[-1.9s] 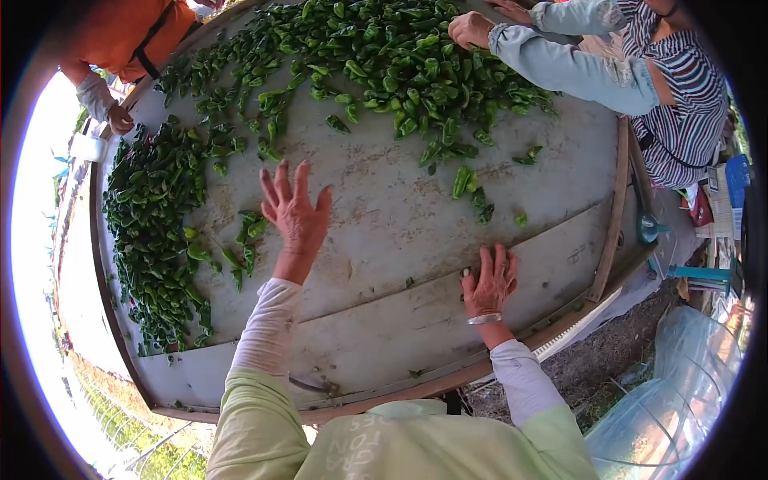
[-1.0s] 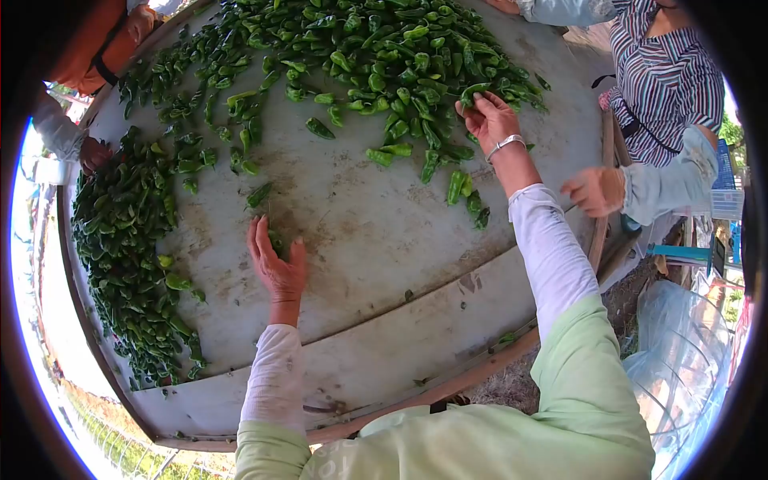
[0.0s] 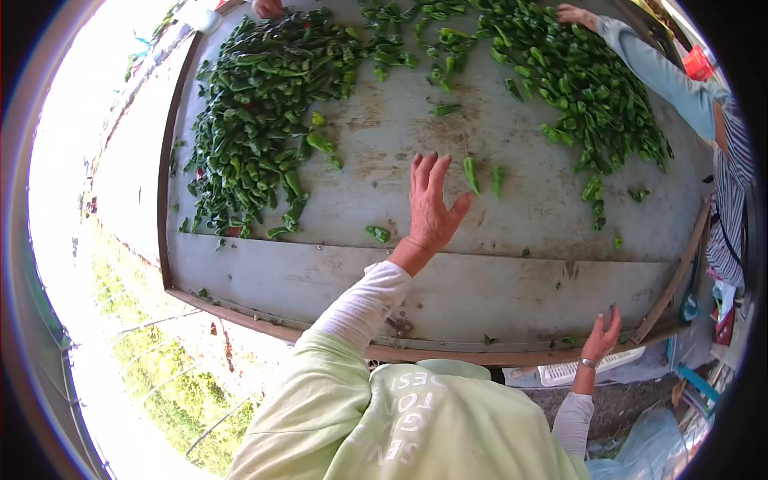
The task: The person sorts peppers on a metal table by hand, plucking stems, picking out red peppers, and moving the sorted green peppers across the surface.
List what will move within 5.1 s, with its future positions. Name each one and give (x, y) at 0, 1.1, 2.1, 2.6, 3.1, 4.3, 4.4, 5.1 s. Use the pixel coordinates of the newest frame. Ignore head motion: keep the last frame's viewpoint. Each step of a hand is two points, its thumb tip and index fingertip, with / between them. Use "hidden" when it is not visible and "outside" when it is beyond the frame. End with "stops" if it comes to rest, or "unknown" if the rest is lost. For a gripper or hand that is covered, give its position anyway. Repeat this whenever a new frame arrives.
pile of green peppers: (258, 126) (260, 145) (388, 153) (385, 170) (385, 170) (385, 170) (385, 170) (397, 174)
small green pepper: hidden hidden hidden hidden hidden (491, 187) (455, 190) hidden
left hand: (466, 197)/(445, 158) (209, 167)/(205, 174) (366, 171)/(354, 145) (253, 208)/(240, 201) (300, 173)/(290, 155) (299, 168)/(278, 159) stops
right hand: (601, 317)/(616, 306) (503, 198)/(523, 178) (509, 197)/(524, 176) (507, 204)/(524, 180) (503, 205)/(522, 179) (500, 172)/(486, 170) (448, 172)/(443, 167) (465, 171)/(459, 156)

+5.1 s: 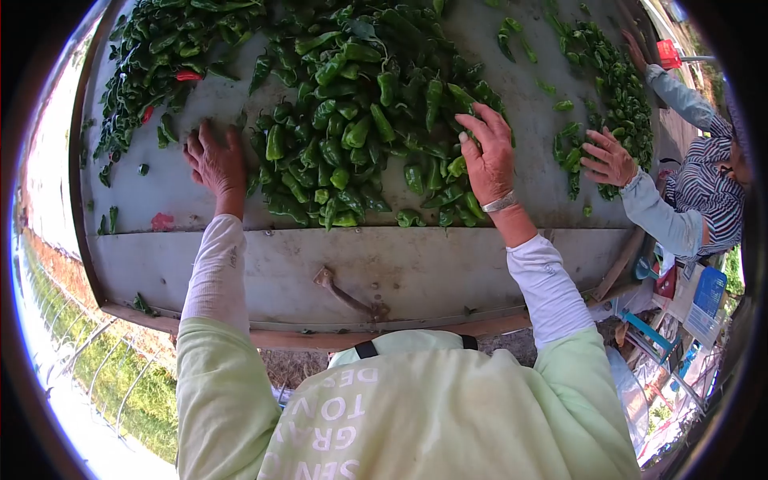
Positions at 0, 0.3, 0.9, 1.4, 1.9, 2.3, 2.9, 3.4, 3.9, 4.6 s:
leafy pepper sprig: (365, 29) (360, 34) (438, 51) hidden hidden hidden hidden hidden hidden hidden
handful of red peppers: hidden hidden (365, 81) (372, 70) (379, 59) (382, 38) (406, 52) (413, 66) (421, 82) (550, 337)
right hand: (461, 137)/(458, 119) (385, 82)/(383, 64) (454, 77)/(453, 71) (363, 86)/(362, 71) (388, 65)/(385, 61) (388, 48)/(384, 29) (410, 22)/(391, 23) (342, 62)/(335, 53) (439, 46)/(400, 49) (560, 326)/(546, 322)

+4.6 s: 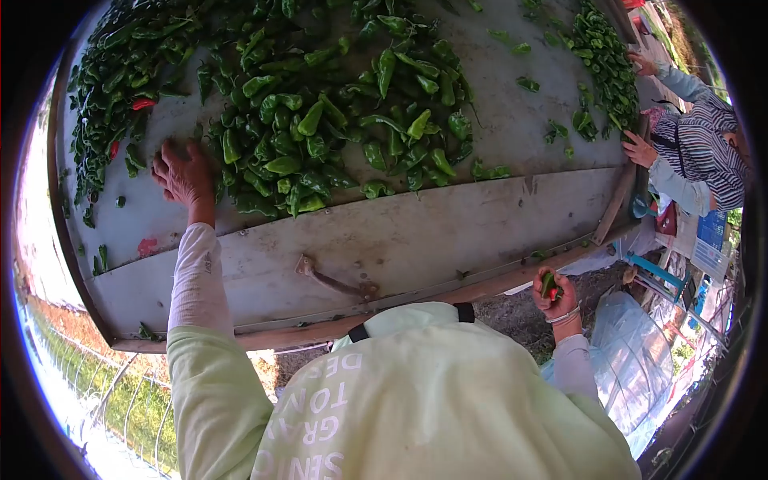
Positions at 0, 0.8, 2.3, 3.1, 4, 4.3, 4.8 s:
leafy pepper sprig: hidden hidden (422, 62) (305, 244) (343, 312) (347, 315) (333, 302)
pointed bright green pepper: hidden hidden hidden hidden (345, 294) (364, 294) (361, 275)
left hand: (192, 140)/(165, 139) (190, 142)/(163, 142) (190, 143)/(163, 143) (313, 239)/(325, 218) (356, 310)/(364, 320) (368, 303)/(365, 314) (357, 290)/(354, 316)
right hand: (560, 275)/(544, 273) (480, 161)/(476, 147) (450, 74)/(440, 74) (343, 280)/(331, 263) (394, 310)/(383, 311) (374, 296)/(368, 291) (373, 262)/(358, 267)

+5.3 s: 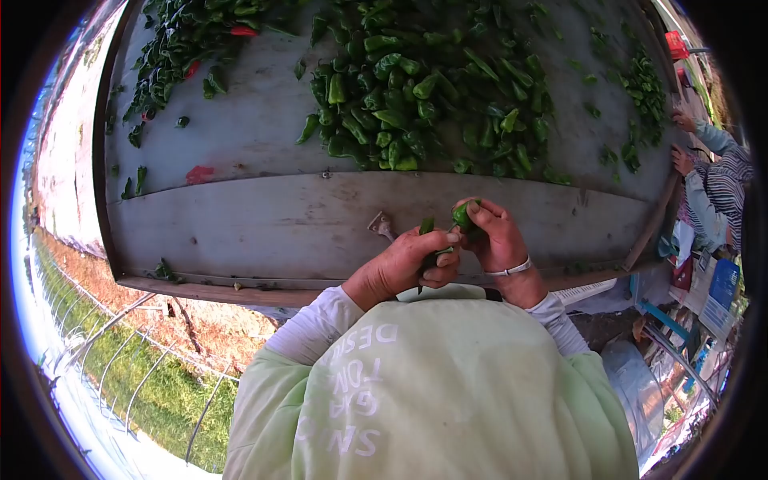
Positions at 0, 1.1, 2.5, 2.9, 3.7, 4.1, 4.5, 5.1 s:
pile of green peppers: (414, 96) (417, 91) (419, 88) (426, 97) (436, 101) stops
leafy pepper sprig: (430, 246) (309, 187) (314, 193) (314, 192) (318, 195) (321, 196) (331, 170) (411, 178)
long green pepper with stem: hidden hidden hidden hidden (510, 2) (472, 27) (503, 139) (436, 203)
left hand: (455, 234)/(440, 260) (319, 156)/(325, 177) (319, 162)/(322, 179) (320, 163)/(324, 181) (324, 167)/(329, 182) (326, 166)/(328, 182) (351, 147)/(365, 165) (422, 178)/(434, 191)
right hand: (474, 204)/(459, 209) (440, 167)/(418, 144) (434, 100)/(428, 81) (402, 148)/(388, 134) (509, 8)/outside (465, 37)/(468, 36) (520, 104)/(506, 101) (453, 209)/(471, 163)

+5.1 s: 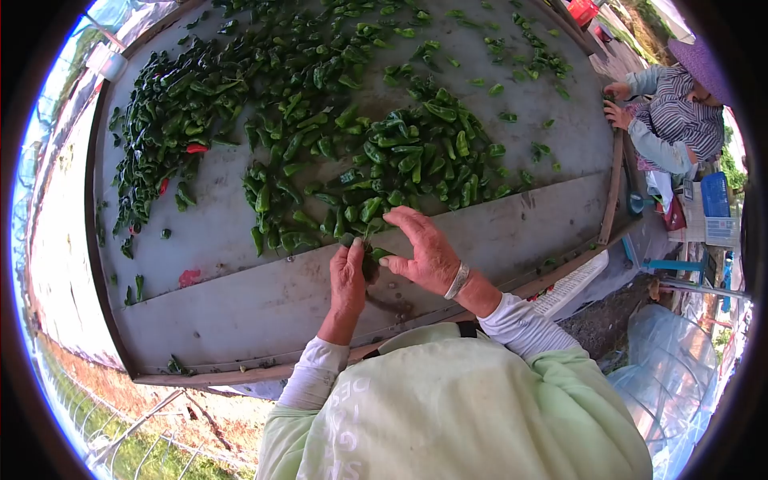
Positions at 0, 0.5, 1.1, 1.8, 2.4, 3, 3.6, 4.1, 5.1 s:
pile of green peppers: (372, 162) (372, 162) (372, 162) (374, 161) (389, 160) (406, 162) (353, 185) stops
leafy pepper sprig: (350, 242) (379, 277) (261, 287) hidden hidden hidden hidden hidden hidden
long green pepper with stem: (374, 257) (401, 284) (454, 189) hidden hidden hidden hidden hidden hidden
small dark green pepper: hidden hidden hidden hidden hidden hidden (295, 182) (287, 256) (331, 239)
stubby green pepper: hidden hidden hidden hidden hidden hidden hidden (351, 113) (436, 185)
left hand: (359, 240)/(373, 247) (384, 278)/(400, 281) (251, 288)/(262, 296) (188, 324)/(163, 318) (357, 189)/(346, 156) (329, 116)/(328, 108) (291, 189)/(290, 185) (278, 254)/(276, 246) (324, 235)/(324, 225)
right hand: (389, 257)/(389, 215) (403, 296)/(398, 287) (459, 190)/(451, 174) (419, 166)/(417, 135) (428, 161)/(430, 131) (428, 160)/(430, 130) (387, 127)/(385, 106) (349, 117)/(347, 104) (438, 188)/(434, 166)

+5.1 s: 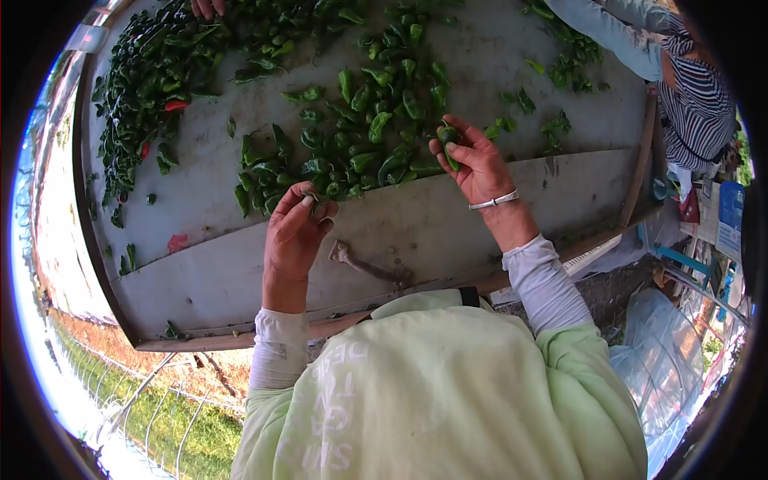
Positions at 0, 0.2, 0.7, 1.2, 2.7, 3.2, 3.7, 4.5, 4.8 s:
pile of green peppers: (354, 132) (354, 132) (354, 132) (354, 132) (354, 132) (354, 132) (354, 132) (377, 116) (380, 118)
small dark green pepper: (317, 205) (326, 205) (346, 208) (367, 242) hidden hidden hidden hidden hidden
stubby green pepper: (449, 142) (449, 161) (421, 188) (397, 229) hidden hidden hidden hidden hidden
thin green pepper: hidden hidden hidden hidden hidden (548, 146) (548, 145) (526, 188) (503, 225)
left hand: (308, 201)/(309, 189) (319, 201)/(319, 190) (336, 204)/(342, 190) (357, 234)/(372, 229) (295, 398)/(292, 394) (320, 363)/(324, 353) (281, 222)/(264, 187) (350, 147)/(331, 111) (348, 203)/(325, 155)
right hand: (451, 147)/(448, 119) (454, 163)/(447, 136) (419, 196)/(412, 172) (389, 246)/(380, 223) (519, 155)/(522, 150) (548, 237)/(547, 238) (539, 148)/(545, 133) (519, 173)/(515, 160) (496, 232)/(489, 217)

